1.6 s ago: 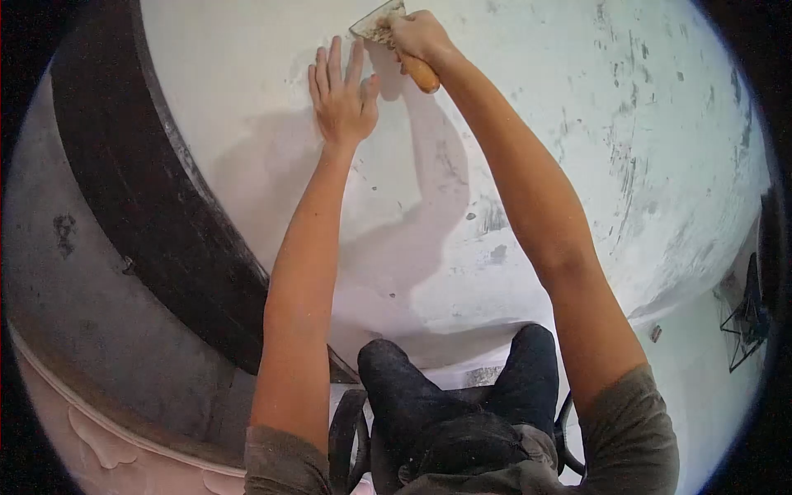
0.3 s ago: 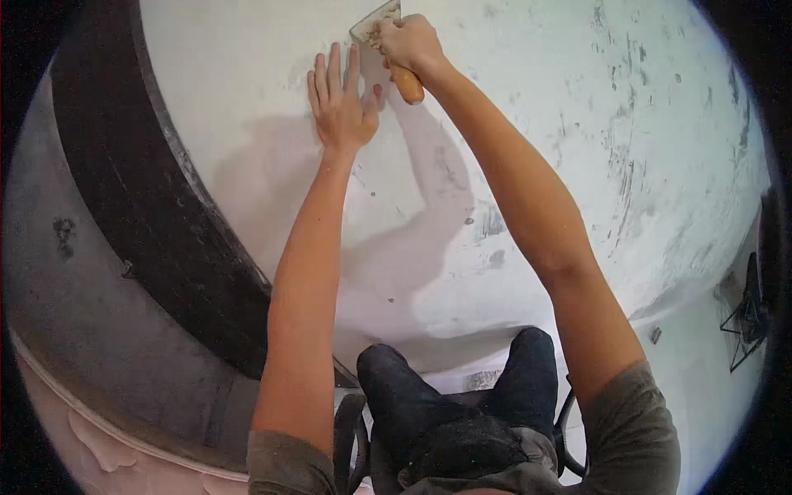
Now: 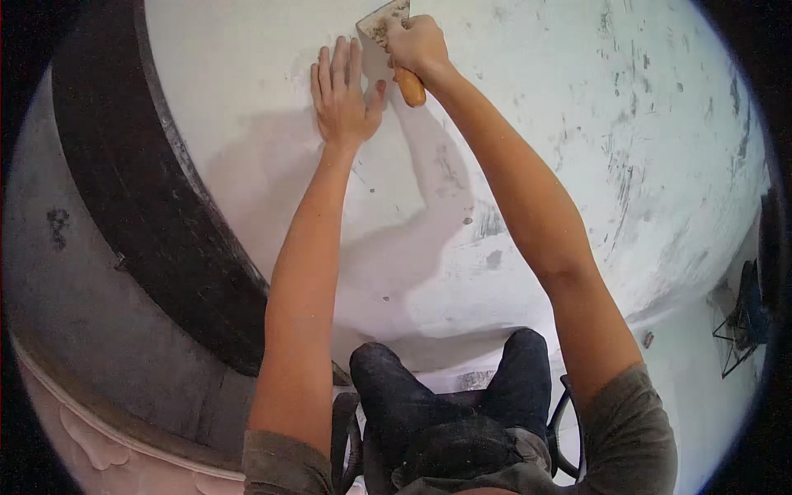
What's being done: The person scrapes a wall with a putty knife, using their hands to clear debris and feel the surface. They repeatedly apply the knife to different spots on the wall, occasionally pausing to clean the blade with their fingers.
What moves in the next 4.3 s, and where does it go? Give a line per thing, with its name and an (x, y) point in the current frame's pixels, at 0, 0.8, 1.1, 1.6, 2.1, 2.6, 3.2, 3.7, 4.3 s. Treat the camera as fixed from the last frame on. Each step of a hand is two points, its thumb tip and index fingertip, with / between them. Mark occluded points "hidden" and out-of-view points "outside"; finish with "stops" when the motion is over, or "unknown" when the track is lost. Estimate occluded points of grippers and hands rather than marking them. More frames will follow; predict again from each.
putty knife with wooden handle: (397, 48) (467, 48) (469, 54) (417, 71) (388, 67) (385, 63) (384, 61) stops
left hand: (379, 80)/(356, 41) (333, 41)/(293, 19) (425, 118)/(430, 77) (387, 47)/(393, 64) (365, 45)/(377, 52) (360, 35)/(376, 45) stops
right hand: (386, 20)/(394, 42) (461, 14)/(455, 45) (467, 16)/(456, 44) (414, 39)/(409, 63) (382, 29)/(388, 49) (383, 26)/(388, 43) (383, 25)/(381, 36) (383, 20)/(391, 37) (381, 23)/(381, 36)

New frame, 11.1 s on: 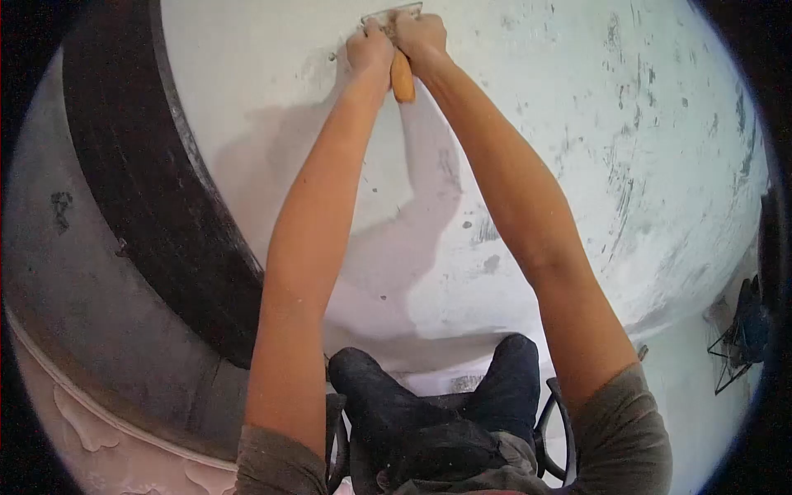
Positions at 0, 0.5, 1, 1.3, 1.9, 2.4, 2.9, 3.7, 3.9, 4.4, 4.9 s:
putty knife with wooden handle: (397, 48) (398, 33) (404, 47) (403, 47) (401, 49) (394, 43) (393, 39) (394, 32) (405, 46) (402, 42) (398, 33)
right hand: (395, 13)/(399, 28) outside/(394, 12) (400, 17)/(400, 26) (402, 13)/(408, 26) (401, 15)/(399, 28) (395, 10)/(397, 23) (395, 6)/(405, 18) outside/(400, 12) (403, 13)/(411, 25) (399, 3)/(410, 20) outside/(402, 14)

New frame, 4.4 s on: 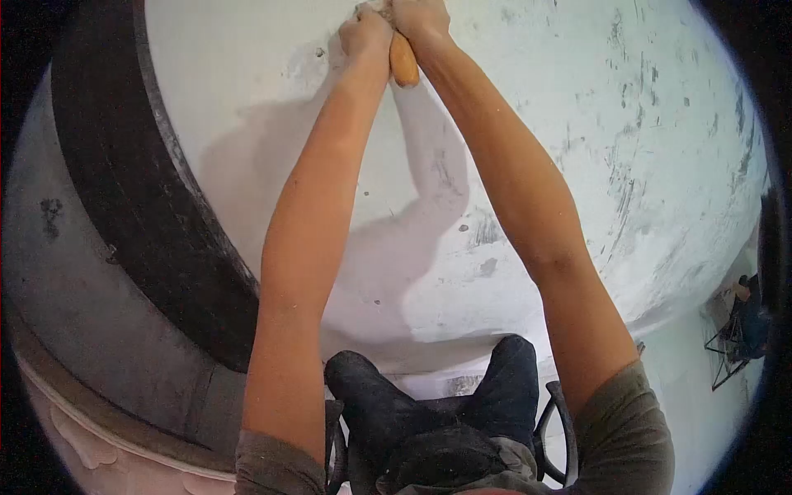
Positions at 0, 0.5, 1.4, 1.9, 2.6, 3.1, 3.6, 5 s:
putty knife with wooden handle: (397, 35) (393, 26) (394, 31) (451, 277) (468, 352) stops
left hand: (362, 3)/(363, 22) outside/(358, 20) (363, 3)/(371, 25) (425, 251)/(437, 263) (443, 332)/(439, 335) (445, 342)/(437, 341) (438, 338)/(435, 341) (435, 337)/(434, 340)
right hand: outside/(406, 11) outside/(397, 5) outside/(384, 13) (462, 293)/(456, 312) (467, 355)/(470, 370) (462, 360)/(472, 376) (461, 363)/(463, 374) (466, 358)/(468, 369)

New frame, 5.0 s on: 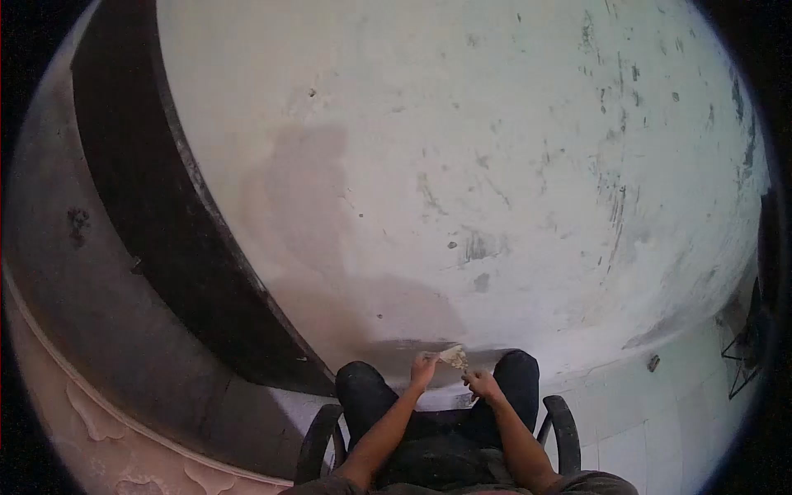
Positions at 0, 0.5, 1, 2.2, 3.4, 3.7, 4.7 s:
putty knife with wooden handle: (463, 368) (462, 369) (462, 369) (495, 294) (510, 14) (499, 24) (475, 16)
left hand: (436, 352)/(436, 355) (435, 353)/(436, 359) (436, 352)/(436, 357) (448, 281)/(444, 281) unknown
right hand: (464, 373)/(466, 384) (462, 375)/(466, 385) (462, 374)/(465, 384) (507, 314)/(502, 292) (501, 25)/(507, 18) (497, 31)/(504, 25) (471, 26)/(478, 21)

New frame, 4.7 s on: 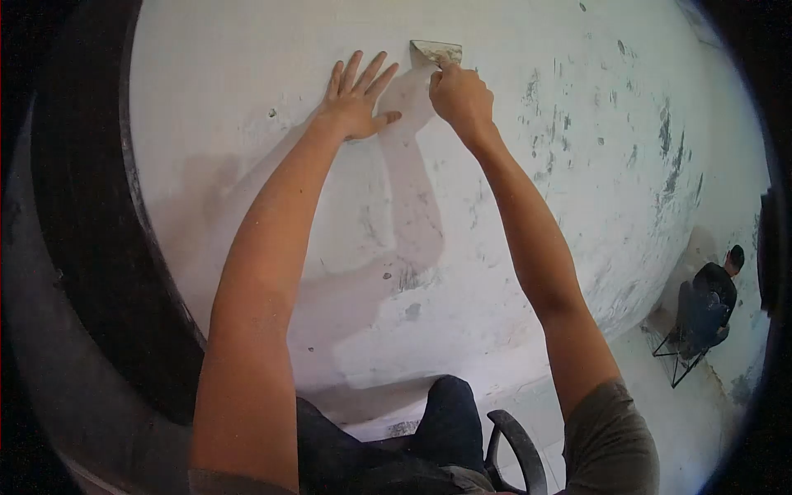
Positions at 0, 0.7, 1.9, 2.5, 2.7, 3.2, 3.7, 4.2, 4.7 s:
putty knife with wooden handle: (443, 66) (415, 53) (397, 58) (388, 59) (385, 56) (383, 61) (388, 59) stops
right hand: (439, 74)/(444, 70) (407, 66)/(413, 64) (390, 71)/(404, 48) (376, 69)/(388, 64) (374, 67)/(389, 50) (379, 74)/(385, 47) (392, 72)/(387, 48) stops

